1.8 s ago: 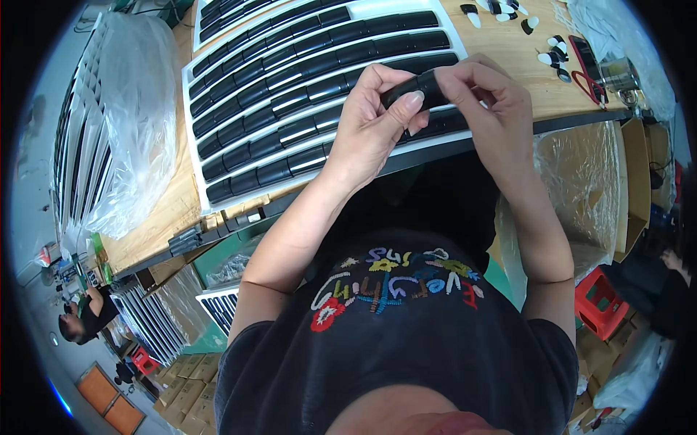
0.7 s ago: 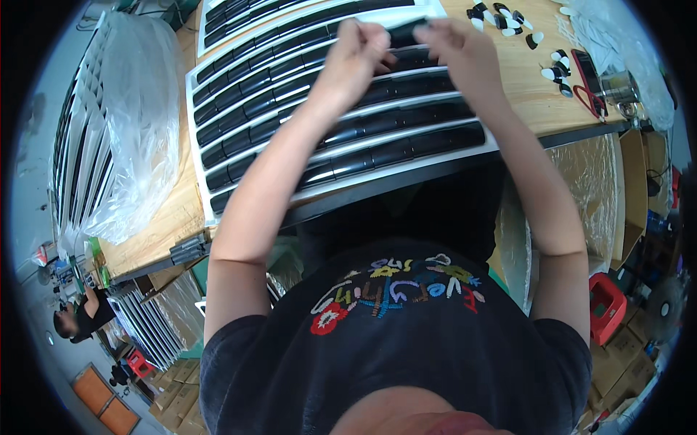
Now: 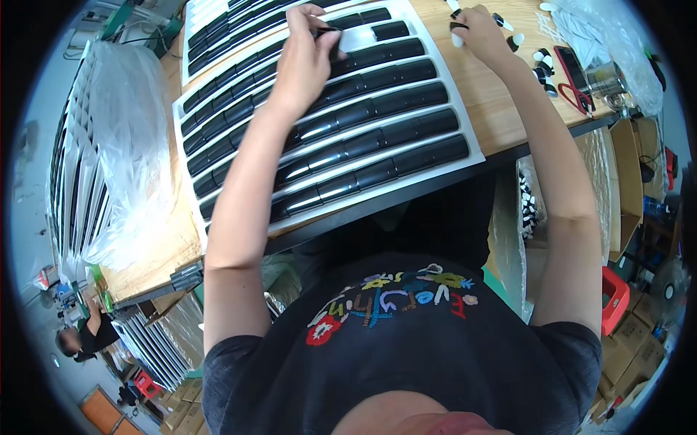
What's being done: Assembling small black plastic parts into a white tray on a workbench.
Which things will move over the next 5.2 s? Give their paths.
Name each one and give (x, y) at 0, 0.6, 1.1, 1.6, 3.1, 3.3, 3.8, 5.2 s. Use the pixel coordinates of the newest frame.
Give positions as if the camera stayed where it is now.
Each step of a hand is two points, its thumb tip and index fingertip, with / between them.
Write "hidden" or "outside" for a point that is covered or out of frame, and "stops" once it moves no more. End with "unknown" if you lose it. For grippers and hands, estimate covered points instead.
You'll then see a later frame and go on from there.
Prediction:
black plastic sleeve: (327, 36) (365, 126) (378, 151) (398, 193) (350, 41) stops
black plastic sleeve: (290, 67) (290, 67) (290, 67) (290, 67) (299, 50) (301, 50) (368, 123) (511, 87)
white brush head with black base: (458, 33) (412, 120) (413, 167) (416, 211) hidden hidden hidden hidden
white brush head with black base: hidden hidden hidden hidden hidden (466, 22) (486, 86) (486, 86)
left hand: (334, 32)/(326, 17) (389, 124)/(381, 105) (395, 153)/(388, 130) (395, 184)/(413, 173) (303, 54)/(305, 49) (316, 49)/(302, 39) (374, 113)/(373, 101) (565, 337)/(581, 350)
right hand: (462, 26)/(460, 18) (441, 110)/(435, 106) (445, 104)/(434, 122) (407, 90)/(351, 130) (456, 9)/(463, 1) (475, 27)/(472, 17) (477, 52)/(477, 41) (512, 81)/(511, 66)

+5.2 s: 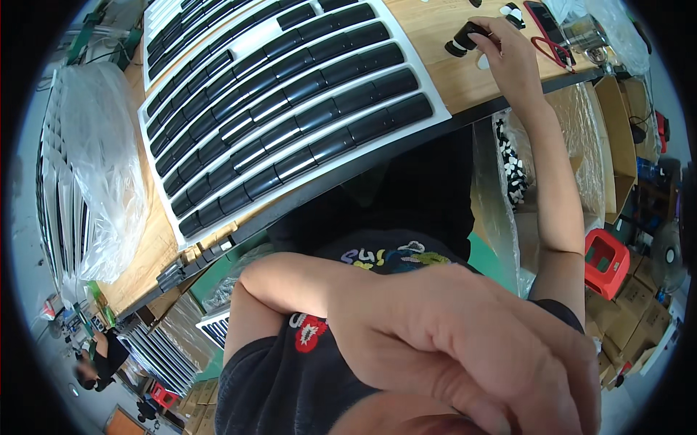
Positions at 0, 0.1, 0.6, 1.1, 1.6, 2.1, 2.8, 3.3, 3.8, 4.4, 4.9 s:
black plastic sleeve: (470, 36) (464, 40) (462, 45) (454, 40) (253, 35) stops
black plastic sleeve: (221, 60) (221, 60) (221, 60) (221, 60) (219, 58) (217, 57) (309, 91) (316, 115) (318, 161) (238, 108) (229, 52)
white brush head with black base: (484, 61) (484, 61) (484, 61) (484, 61) (484, 61) (489, 59) (346, 71) (340, 108) (345, 164) hidden hidden
left hand: (550, 324)/(574, 340) (557, 336)/(579, 359) outside outside (218, 72)/(228, 63) (218, 58)/(219, 49) (329, 92)/(326, 71) (333, 116)/(338, 98) (341, 163)/(346, 147) (243, 102)/(250, 96) (207, 73)/(213, 61)
right hand: (476, 34)/(473, 19) (473, 37)/(470, 23) (470, 39)/(469, 27) (457, 39)/(460, 30) (262, 16)/(277, 16) (492, 50)/(506, 46) (392, 75)/(386, 73) (374, 48)/(364, 68) (307, 69)/(285, 131) (241, 80)/(243, 80) (244, 33)/(256, 30)

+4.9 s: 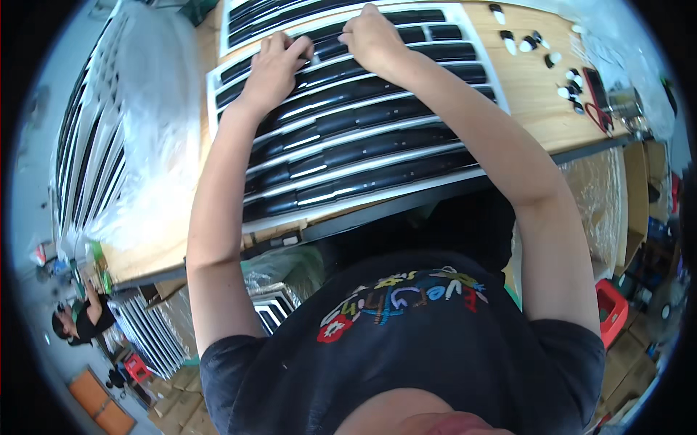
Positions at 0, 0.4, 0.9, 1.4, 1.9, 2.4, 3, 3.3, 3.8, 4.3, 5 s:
black plastic sleeve: (330, 46) (315, 53) stops
black plastic sleeve: (301, 54) (301, 53) (474, 82) (555, 94) (569, 82) (538, 83) (531, 84) (520, 74) (493, 25) (464, 29) (464, 29)
black plastic sleeve: (265, 74) (265, 74) (265, 74) (265, 74) (265, 74) (265, 74) (265, 74) (265, 74) (265, 74) (258, 74) (431, 87)
white brush head with black base: (507, 41) (507, 41) (507, 41) (489, 31) (519, 82) (517, 84) hidden hidden hidden hidden hidden
white brush head with black base: hidden hidden hidden hidden hidden hidden hidden hidden (479, 12) (479, 12) (491, 85)
left hand: (296, 59)/(306, 49) (298, 61)/(301, 51) (459, 88)/(457, 65) (479, 34)/(468, 18) (505, 89)/(502, 78) (504, 91)/(500, 77) (512, 94)/(501, 86) (507, 91)/(498, 84) (362, 40)/(364, 26) (261, 69)/(261, 60) (447, 90)/(446, 75)
right hand: (347, 32)/(357, 33) (541, 45)/(551, 44) (540, 87)/(540, 79) (543, 93)/(545, 82) (544, 80)/(550, 61) (526, 87)/(523, 68) (502, 39)/(504, 57) (503, 42)/(505, 52) (491, 26)/(495, 21) (471, 21)/(474, 23) (509, 80)/(491, 79)

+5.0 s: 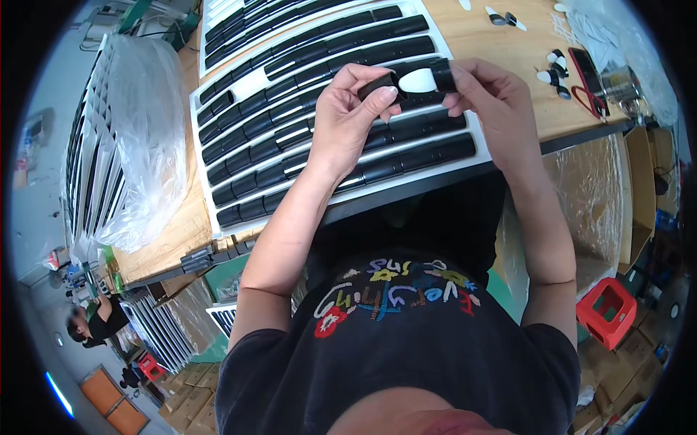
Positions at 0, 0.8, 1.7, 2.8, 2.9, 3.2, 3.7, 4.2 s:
black plastic sleeve: (378, 89) (408, 163) (451, 15) (433, 16) (439, 17) (431, 21) (411, 37) (411, 37)
black plastic sleeve: (222, 102) (222, 102) (226, 98) (285, 121) (287, 119) (286, 118) (284, 122) (352, 56)
white brush head with black base: (427, 79) (438, 166) hidden hidden hidden hidden hidden hidden
left hand: (388, 90)/(390, 75) (423, 159)/(423, 146) (222, 102)/(230, 87) (304, 117)/(298, 106) (304, 117)/(299, 106) (305, 115)/(301, 103) (299, 119)/(295, 106) (375, 67)/(365, 30)
right hand: (455, 70)/(439, 72) (414, 73)/(375, 97) (460, 7)/(462, 2) (442, 13)/(454, 26) (450, 10)/(462, 24) (440, 15)/(450, 25) (463, 3)/outside (445, 9)/outside

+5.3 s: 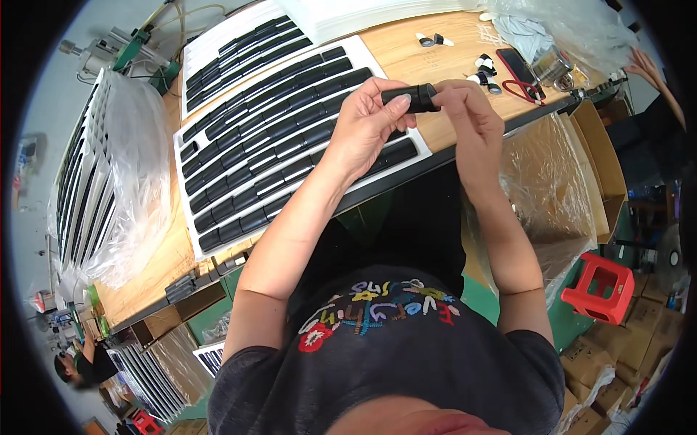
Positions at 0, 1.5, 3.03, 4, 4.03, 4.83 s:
black plastic sleeve: (401, 99) (372, 154) (326, 92) (326, 115) stops
left hand: (406, 98)/(409, 89) (384, 158)/(376, 150) (315, 91)/(327, 81) (330, 102)/(339, 97) (329, 102)/(339, 98) (328, 105)/(333, 98)
right hand: (449, 93)/(437, 97) (380, 84)/(349, 114) (337, 99)/(337, 91) (307, 63)/(308, 94) (308, 62)/(307, 95) (315, 48)/(295, 97)

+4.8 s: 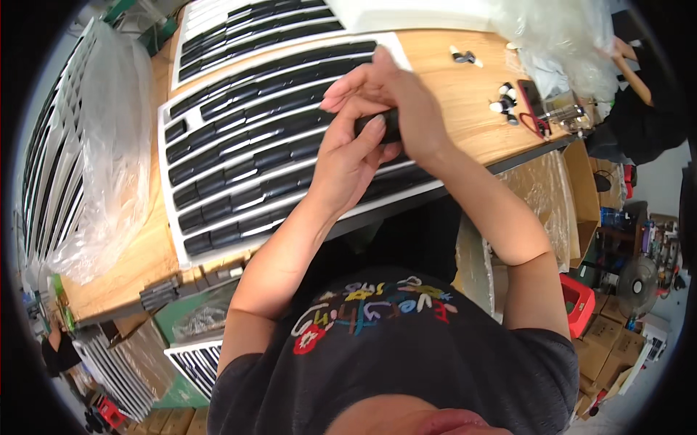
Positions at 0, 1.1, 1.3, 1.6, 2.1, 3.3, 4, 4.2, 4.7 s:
black plastic sleeve: (375, 126) (367, 124) (365, 121) (376, 126) (391, 131) (408, 56) (388, 64) hidden hidden
black plastic sleeve: (175, 130) (175, 130) (175, 130) (175, 130) (175, 130) (176, 131) (222, 106) (308, 137) (355, 133)
white brush head with black base: (455, 52) (455, 52) (455, 52) (455, 52) (455, 52) (455, 52) (455, 52) (443, 62) (393, 104)
left hand: (376, 120)/(384, 112) (377, 122)/(370, 118) (373, 122)/(367, 117) (379, 126)/(375, 120) (407, 134)/(412, 125) (177, 132)/(188, 118) (227, 104)/(211, 93) (296, 119)/(302, 114) (338, 121)/(342, 112)
right hand: (384, 51)/(336, 99) (391, 131)/(392, 123) (388, 126)/(388, 121) (402, 22)/(398, 21) (545, 39)/(553, 25) (411, 51)/(415, 48) (382, 57)/(390, 67) (412, 48)/(422, 51) (417, 108)/(405, 93)

